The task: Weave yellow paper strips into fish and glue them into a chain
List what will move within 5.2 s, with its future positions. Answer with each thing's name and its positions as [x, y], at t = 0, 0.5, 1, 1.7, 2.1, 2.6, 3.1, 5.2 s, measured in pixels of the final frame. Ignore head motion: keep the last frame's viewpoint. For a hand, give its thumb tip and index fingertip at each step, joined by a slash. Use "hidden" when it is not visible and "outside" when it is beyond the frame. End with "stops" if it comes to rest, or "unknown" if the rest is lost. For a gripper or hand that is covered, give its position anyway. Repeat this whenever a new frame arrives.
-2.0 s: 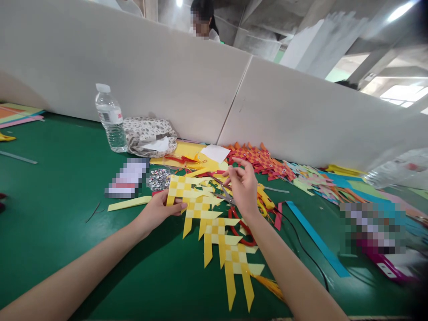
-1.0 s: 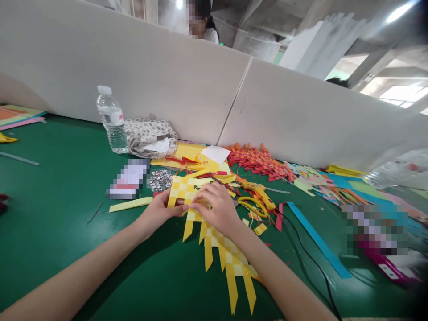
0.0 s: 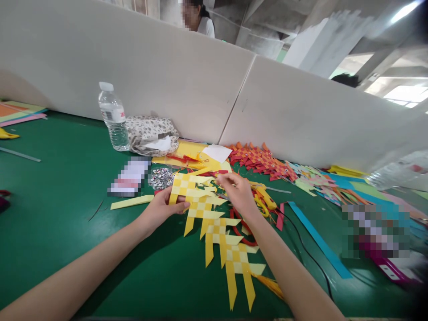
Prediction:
yellow woven paper fish chain with tassel: [213, 226] [212, 212] [208, 211] [214, 197] [215, 196] [217, 189] [220, 194] [203, 192]
left hand: [190, 204]/[188, 194] [194, 217]/[192, 202] [193, 210]/[191, 192] [184, 194]/[186, 191] [180, 189]/[175, 189] [233, 212]/[222, 208] [238, 221]/[237, 222] [200, 191]/[191, 195]
right hand: [220, 176]/[217, 182] [211, 174]/[212, 178] [209, 179]/[209, 181] [231, 172]/[232, 170] [232, 174]/[232, 172] [230, 175]/[230, 174] [236, 178]/[236, 179] [209, 204]/[213, 189]

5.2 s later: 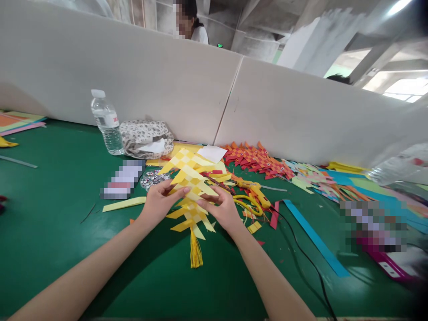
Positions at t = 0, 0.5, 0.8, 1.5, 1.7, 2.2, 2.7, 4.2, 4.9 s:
yellow woven paper fish chain with tassel: [192, 191] [195, 194] [196, 195] [205, 195] [205, 197] [201, 197] [208, 196] [209, 195] [216, 192]
left hand: [189, 190]/[181, 195] [190, 197]/[189, 182] [193, 201]/[193, 192] [184, 186]/[183, 179] [167, 171]/[169, 170] [198, 210]/[192, 180] [181, 185]/[181, 172] [194, 212]/[196, 186] [191, 214]/[194, 196]
right hand: [198, 202]/[203, 188] [203, 196]/[206, 189] [199, 198]/[199, 190] [212, 190]/[213, 189] [214, 190]/[214, 188] [202, 196]/[203, 193] [214, 189]/[215, 187] [216, 189]/[217, 188] [226, 185]/[228, 183]

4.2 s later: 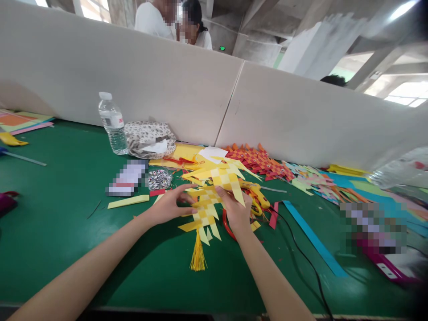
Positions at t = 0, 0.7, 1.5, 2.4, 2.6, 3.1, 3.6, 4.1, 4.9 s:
yellow woven paper fish chain with tassel: [209, 193] [216, 191] [219, 189] [223, 169] [223, 164] [212, 165] [213, 164] [238, 164] [243, 175]
left hand: [196, 210]/[197, 185] [192, 212]/[195, 195] [184, 202]/[187, 189] [175, 184]/[181, 191] [179, 181]/[178, 188] [199, 206]/[186, 207] [197, 205]/[190, 209] [206, 235]/[206, 232] [187, 190]/[186, 196]
right hand: [216, 188]/[217, 187] [227, 184]/[228, 183] [230, 182]/[232, 181] [234, 156]/[234, 159] [238, 151]/[238, 155] [222, 155]/[223, 160] [225, 153]/[226, 156] [259, 148]/[257, 154] [258, 164]/[259, 167]

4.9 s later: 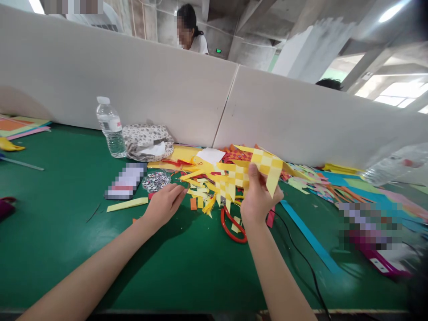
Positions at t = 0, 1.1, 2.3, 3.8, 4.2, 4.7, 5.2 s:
yellow woven paper fish chain with tassel: [239, 176] [243, 172] [233, 173] [225, 176] [230, 176] [224, 178] [219, 184]
left hand: [185, 192]/[184, 197] [178, 183]/[179, 190] [195, 203]/[194, 201] [193, 194]/[190, 198] [181, 182]/[182, 190] [182, 186]/[182, 190] [187, 192]/[181, 182]
right hand: [253, 165]/[254, 168] [268, 160]/[270, 160] [251, 162]/[250, 165] [243, 164]/[243, 169] [250, 163]/[250, 166] [243, 165]/[243, 171] [235, 172]/[236, 176]

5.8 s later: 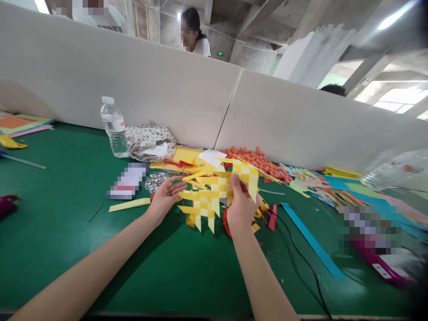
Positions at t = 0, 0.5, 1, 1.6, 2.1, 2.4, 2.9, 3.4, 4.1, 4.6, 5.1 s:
yellow woven paper fish chain with tassel: [219, 187] [218, 188] [220, 188] [220, 187] [212, 191] [211, 192] [217, 189] [224, 187] [207, 193] [213, 191] [221, 187]
left hand: [183, 198]/[182, 178] [186, 186]/[186, 185] [187, 186]/[188, 186] [192, 201]/[191, 193] [182, 181]/[183, 176] [189, 190]/[188, 191] [178, 177]/[187, 177] [179, 182]/[181, 180] [196, 202]/[194, 187] [185, 185]/[185, 187] [189, 206]/[196, 191]
right hand: [234, 176]/[235, 179] [234, 176]/[233, 180] [236, 175]/[236, 180] [236, 175]/[236, 180] [227, 178]/[228, 179] [224, 179]/[227, 179] [232, 176]/[232, 180] [242, 174]/[243, 178] [217, 180]/[218, 183] [227, 178]/[226, 181] [238, 175]/[237, 179]

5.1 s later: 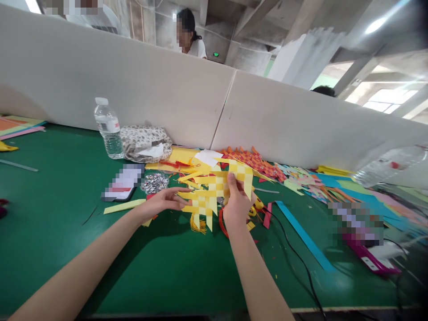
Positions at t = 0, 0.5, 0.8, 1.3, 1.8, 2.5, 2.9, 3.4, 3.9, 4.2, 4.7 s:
yellow woven paper fish chain with tassel: [215, 186] [215, 187] [214, 188] [213, 188] [214, 188] [206, 189] [208, 184] [208, 184] [208, 184] [209, 184] [211, 180]
left hand: [184, 205]/[192, 190] [177, 187]/[164, 184] [173, 182]/[169, 171] [177, 185]/[170, 185] [176, 185]/[175, 169] [180, 187]/[189, 184] [181, 187]/[189, 184] [186, 198]/[190, 186] [182, 189]/[182, 183] [161, 171]/[162, 168] [172, 176]/[183, 176]
right hand: [231, 174]/[231, 178] [231, 174]/[230, 178] [229, 175]/[230, 177] [229, 175]/[228, 178] [229, 175]/[229, 177] [218, 180]/[219, 177] [214, 180]/[215, 178] [215, 180]/[215, 178] [216, 179]/[216, 177] [217, 179]/[217, 177] [219, 173]/[221, 170]

